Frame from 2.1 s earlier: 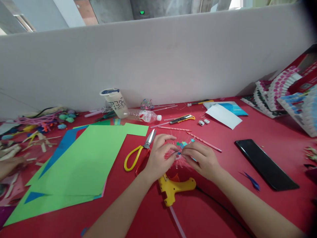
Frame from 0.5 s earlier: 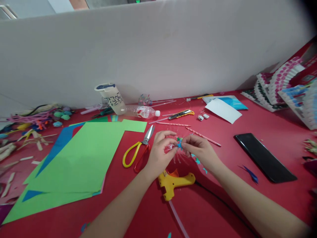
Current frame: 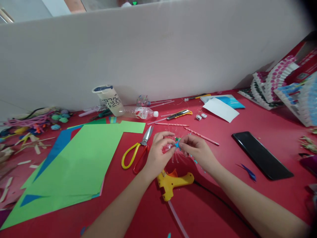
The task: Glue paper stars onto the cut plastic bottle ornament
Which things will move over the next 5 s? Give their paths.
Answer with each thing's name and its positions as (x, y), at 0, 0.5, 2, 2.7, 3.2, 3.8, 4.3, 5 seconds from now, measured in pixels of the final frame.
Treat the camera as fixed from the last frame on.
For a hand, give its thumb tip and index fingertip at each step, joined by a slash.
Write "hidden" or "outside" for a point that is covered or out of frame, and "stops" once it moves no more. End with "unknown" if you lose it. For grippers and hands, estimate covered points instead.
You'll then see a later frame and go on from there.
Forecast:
clear cut plastic bottle ornament: (173, 149) (172, 149) (175, 151) (174, 141) (174, 152) (172, 158) (171, 160) (167, 156)
blue paper star: (177, 145) (176, 145) hidden hidden (178, 150) (175, 144) (172, 150) (175, 145)
left hand: (174, 147)/(177, 147) (176, 148)/(177, 146) (174, 150)/(177, 152) (177, 155)/(181, 156) (176, 151)/(178, 152) (171, 145)/(172, 147) (164, 153)/(167, 153) (155, 140)/(154, 134)
right hand: (179, 144)/(182, 147) (178, 144)/(181, 148) (181, 154)/(179, 153) (184, 158)/(182, 157) (182, 151)/(183, 155) (180, 147)/(177, 148) (177, 155)/(176, 155) (178, 149)/(177, 152)

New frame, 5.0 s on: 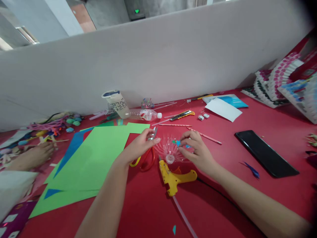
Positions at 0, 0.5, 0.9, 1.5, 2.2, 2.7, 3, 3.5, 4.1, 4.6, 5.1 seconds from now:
clear cut plastic bottle ornament: (170, 153) (171, 136) (177, 121) (164, 117) (168, 118) (167, 118) (168, 119) (169, 123) (160, 140) (158, 148) hidden
blue paper star: (178, 143) (186, 125) (193, 119) (189, 125) (197, 119) (194, 123) (193, 124) (192, 125) (168, 131) (172, 134) hidden
left hand: (159, 139)/(158, 134) (177, 145)/(179, 137) (183, 129)/(181, 120) (169, 123)/(161, 112) (170, 124)/(166, 114) (170, 125)/(165, 115) (171, 126)/(168, 117) (172, 129)/(169, 120) (167, 143)/(161, 132) (165, 151)/(160, 140) unknown
right hand: (180, 147)/(180, 150) (187, 132)/(188, 135) (200, 123)/(202, 126) (195, 125)/(198, 126) (197, 122)/(199, 125) (196, 128)/(198, 126) (196, 130)/(198, 127) (193, 131)/(197, 129) (179, 137)/(174, 139) (194, 164)/(182, 162) (190, 153)/(185, 148)

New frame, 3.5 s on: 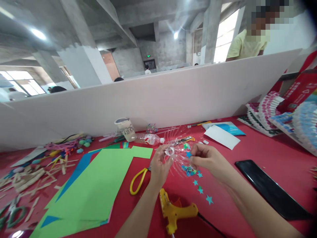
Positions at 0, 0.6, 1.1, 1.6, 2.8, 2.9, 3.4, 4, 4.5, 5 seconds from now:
clear cut plastic bottle ornament: (170, 151) (162, 167) (160, 174) hidden (162, 173) (163, 171) (159, 170) (158, 170) (168, 171) (171, 173)
blue paper star: (189, 155) (169, 160) (172, 163) hidden (174, 174) (179, 169) (167, 161) (162, 161) (172, 161) (173, 162)
left hand: (173, 157)/(170, 148) (168, 170)/(163, 159) (166, 178)/(162, 167) unknown
right hand: (189, 160)/(193, 159) (178, 166)/(173, 168) (186, 192)/(177, 190) (185, 182)/(181, 177) (197, 175)/(191, 175) (194, 169)/(192, 166) (180, 176)/(180, 172) (170, 184)/(169, 163) (177, 179)/(178, 161) (184, 177)/(181, 162)

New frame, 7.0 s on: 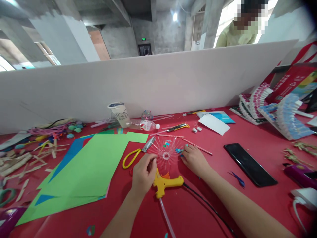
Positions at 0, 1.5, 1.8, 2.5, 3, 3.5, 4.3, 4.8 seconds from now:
yellow hot glue gun: (163, 183) (163, 183) (163, 183) (163, 183) (163, 183) (163, 183) (161, 188) (182, 183)
blue paper star: hidden hidden hidden hidden hidden (174, 170) (160, 163) (151, 169)
left hand: (154, 161)/(157, 159) (155, 162)/(158, 160) (156, 162)/(158, 160) (162, 167)/(166, 164) (171, 168)/(171, 170) (174, 172)/(172, 172) (159, 164)/(157, 165) (150, 170)/(149, 173)
right hand: (182, 156)/(183, 157) (180, 150)/(180, 151) (181, 151)/(180, 151) (187, 145)/(185, 146) (177, 174)/(169, 171) (177, 172)/(179, 177) (174, 191)/(163, 184) (179, 191)/(180, 191)

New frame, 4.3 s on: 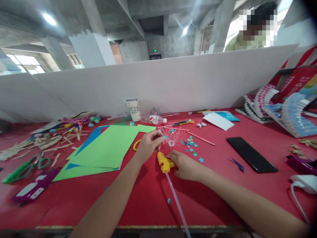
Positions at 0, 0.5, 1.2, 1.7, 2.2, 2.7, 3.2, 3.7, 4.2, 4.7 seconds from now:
yellow hot glue gun: (165, 163) (185, 156) (191, 160) (191, 160) (191, 161) (192, 162) (191, 162) (191, 162) (175, 168) (169, 167)
blue paper star: (165, 138) (157, 146) (163, 151) (163, 151) (163, 151) (163, 151) (163, 151) (163, 151) (158, 145) (168, 144)
left hand: (165, 138)/(163, 140) (157, 147)/(156, 150) (162, 153)/(161, 155) (161, 154)/(161, 156) (161, 153)/(161, 156) (161, 153)/(161, 156) (161, 154)/(161, 156) (161, 153)/(161, 156) (157, 146)/(157, 149) (167, 144)/(167, 148)
right hand: (176, 169)/(167, 162) (181, 163)/(182, 163) (183, 165)/(181, 162) (183, 165)/(182, 161) (182, 165)/(181, 161) (183, 165)/(182, 161) (181, 166)/(181, 165) (180, 164)/(181, 167) (182, 172)/(176, 167) (175, 148)/(171, 149)

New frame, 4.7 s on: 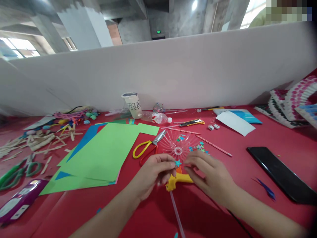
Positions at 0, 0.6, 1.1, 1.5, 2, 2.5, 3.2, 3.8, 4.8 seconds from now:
blue paper star: (178, 163) (192, 146) (185, 140) (181, 145) (182, 144) (181, 145) (181, 144) hidden hidden
left hand: (176, 164)/(176, 168) (183, 156)/(186, 160) (178, 145)/(179, 142) (177, 146)/(180, 146) (178, 147)/(180, 146) (177, 147)/(181, 146) (178, 147)/(181, 147) (176, 149)/(182, 147) (177, 152)/(183, 150)
right hand: (188, 170)/(182, 170) (195, 146)/(196, 149) (188, 138)/(189, 142) (186, 144)/(185, 146) (186, 144)/(186, 146) (186, 144)/(185, 147) (186, 143)/(186, 147) (187, 150)/(184, 150) (189, 153)/(184, 154)

